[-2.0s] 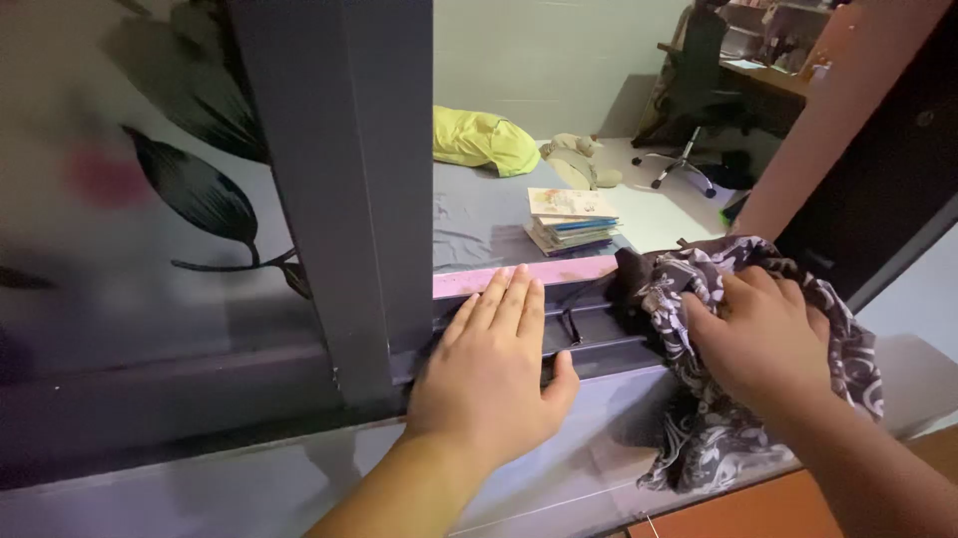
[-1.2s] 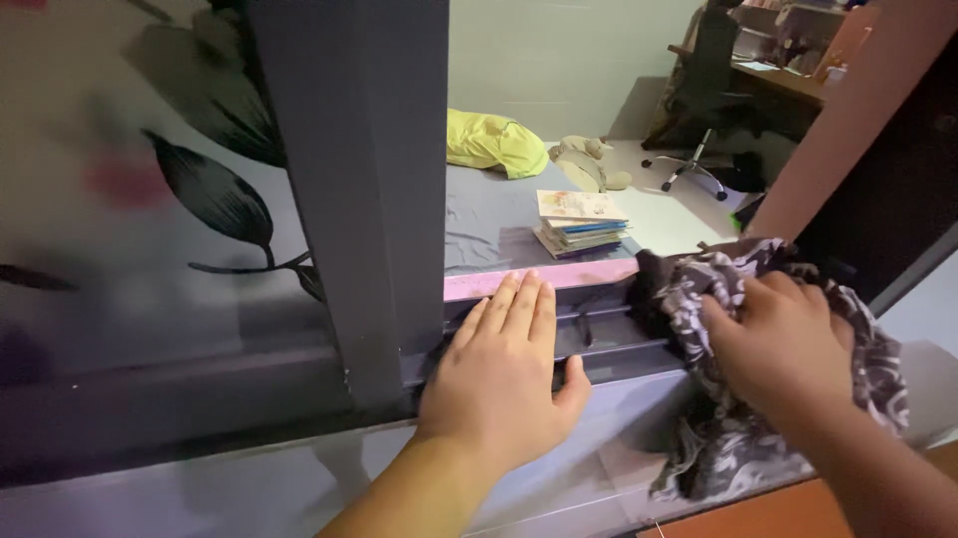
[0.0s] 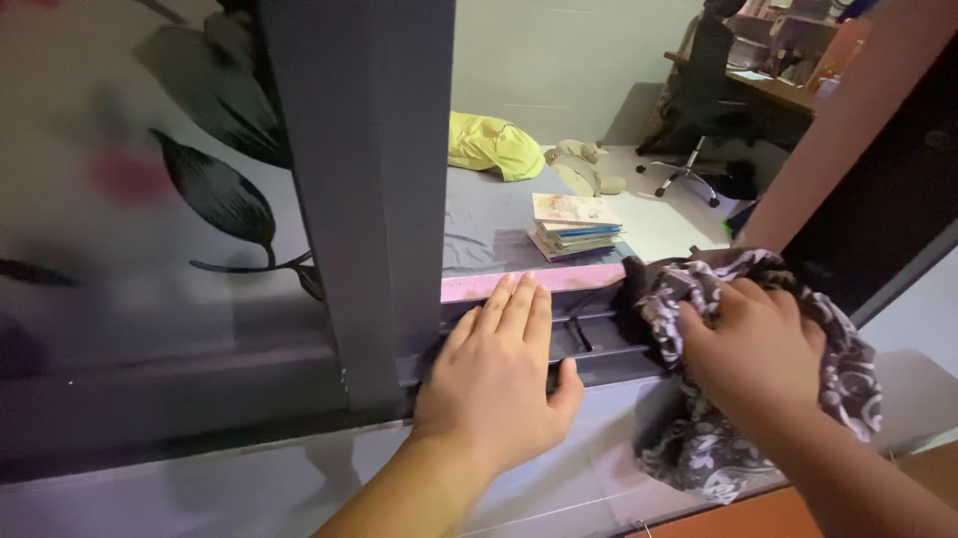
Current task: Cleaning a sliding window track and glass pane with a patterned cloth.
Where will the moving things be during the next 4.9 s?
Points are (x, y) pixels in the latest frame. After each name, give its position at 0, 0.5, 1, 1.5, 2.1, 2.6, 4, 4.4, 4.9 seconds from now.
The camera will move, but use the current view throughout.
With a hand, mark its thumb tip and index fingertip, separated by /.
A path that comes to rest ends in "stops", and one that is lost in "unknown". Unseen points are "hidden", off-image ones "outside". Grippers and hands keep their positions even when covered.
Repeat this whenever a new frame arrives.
brown and white patterned cloth: (748, 362) (668, 382) (756, 364) (669, 377) (688, 383) (749, 366) (684, 378) (731, 373) (731, 367)
right hand: (681, 312)/(711, 302) (594, 332)/(611, 292) (692, 315)/(713, 292) (598, 329)/(634, 287) (617, 327)/(647, 270) (687, 312)/(711, 272) (618, 324)/(633, 278) (674, 323)/(693, 277) (667, 322)/(684, 280)

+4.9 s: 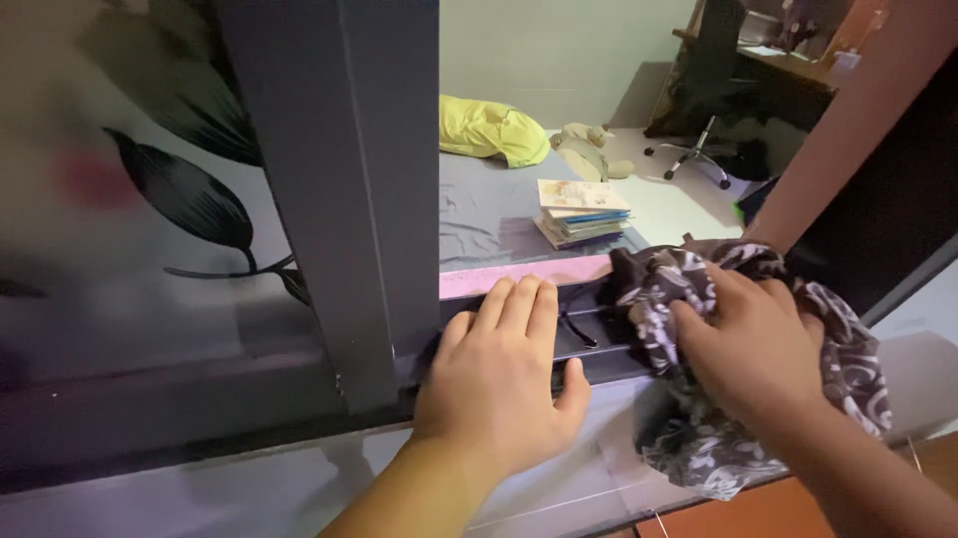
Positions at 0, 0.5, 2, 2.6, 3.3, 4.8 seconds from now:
brown and white patterned cloth: (745, 359) (692, 369) (704, 357) (752, 357) (734, 365) (706, 375)
right hand: (677, 312)/(695, 267) (628, 326)/(643, 282) (638, 325)/(655, 291) (698, 299)/(706, 300) (676, 327)/(700, 277) (626, 340)/(650, 297)

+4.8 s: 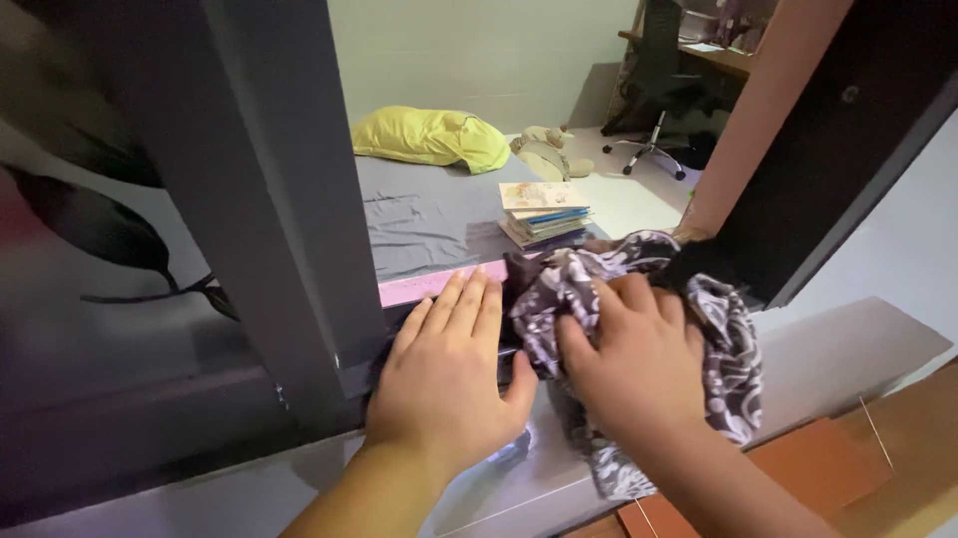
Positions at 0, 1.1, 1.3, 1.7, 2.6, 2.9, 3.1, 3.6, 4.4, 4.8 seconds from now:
brown and white patterned cloth: (641, 351) (660, 360) (693, 342) (629, 360) (625, 357) (690, 343) (710, 333) (630, 354) (703, 334) (703, 338)
left hand: (519, 358)/(484, 277) (516, 359)/(478, 279) (514, 358)/(478, 280) (517, 360)/(478, 275) (518, 362)/(481, 279) (515, 358)/(477, 280) (515, 359)/(477, 281) (517, 365)/(481, 282) (512, 359)/(474, 284) (511, 361)/(475, 297)
right hand: (566, 325)/(587, 283) (599, 318)/(623, 265) (630, 308)/(654, 279) (555, 335)/(582, 279) (549, 335)/(589, 275) (626, 316)/(650, 263) (646, 304)/(665, 253) (550, 332)/(597, 267) (632, 308)/(672, 253) (631, 307)/(669, 252)

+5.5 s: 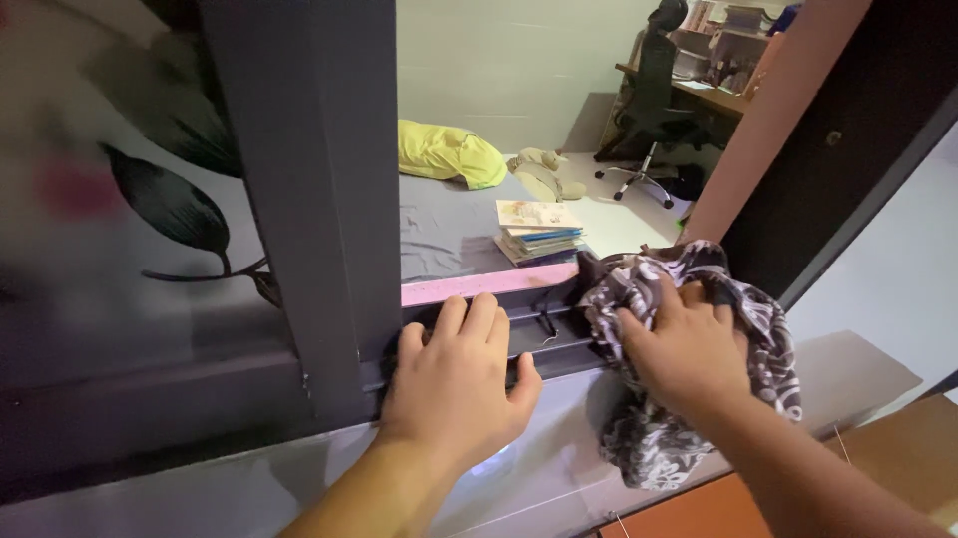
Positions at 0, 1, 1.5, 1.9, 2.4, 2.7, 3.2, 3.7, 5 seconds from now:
brown and white patterned cloth: (689, 356) (668, 361) (669, 361) (670, 362) (700, 350) (699, 349) (680, 355) (670, 362) (669, 361)
left hand: (526, 366)/(495, 335) (531, 364)/(502, 340) (532, 367)/(507, 342) (532, 371)/(508, 338) (520, 368)/(512, 303) (518, 370)/(516, 303) (524, 366)/(519, 295) (530, 372)/(521, 302) (533, 371)/(523, 303)
right hand: (621, 317)/(658, 269) (595, 325)/(641, 277) (596, 327)/(640, 278) (595, 333)/(635, 280) (639, 320)/(668, 273) (639, 320)/(667, 277) (615, 326)/(657, 280) (604, 334)/(644, 278) (607, 332)/(647, 281)

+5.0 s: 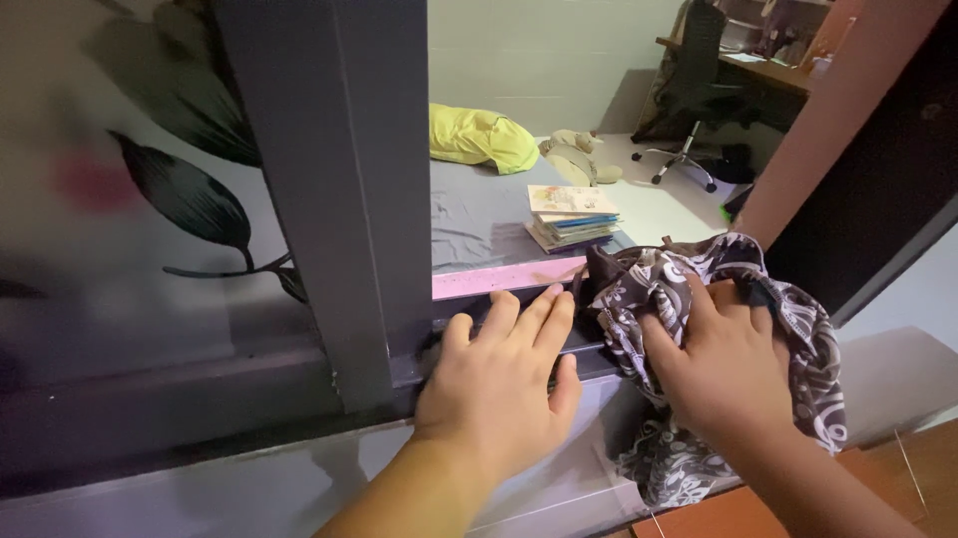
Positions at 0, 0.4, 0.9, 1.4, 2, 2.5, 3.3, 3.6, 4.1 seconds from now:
brown and white patterned cloth: (716, 359) (715, 360) (714, 360) (740, 349) stops
right hand: (647, 327)/(693, 272) (644, 329)/(687, 272) (642, 333)/(683, 273) (678, 312)/(717, 263) (677, 311)/(703, 266) stops

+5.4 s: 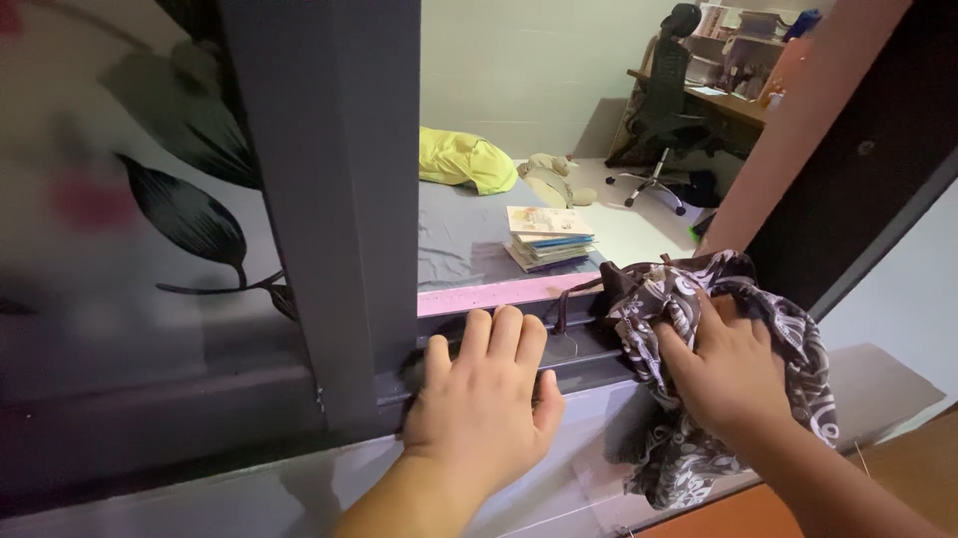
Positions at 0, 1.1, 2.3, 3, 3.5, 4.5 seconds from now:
brown and white patterned cloth: (718, 368) (725, 374) (741, 363) (680, 368) (674, 360) (649, 347)
left hand: (546, 384)/(522, 334) (556, 390)/(531, 343) (557, 378)/(534, 330) (583, 389)/(560, 361) (585, 363)/(556, 318) (542, 366)/(525, 297)
right hand: (662, 335)/(687, 283) (667, 336)/(679, 281) (682, 318)/(699, 292) (608, 336)/(650, 283) (609, 358)/(649, 292) (599, 353)/(636, 296)

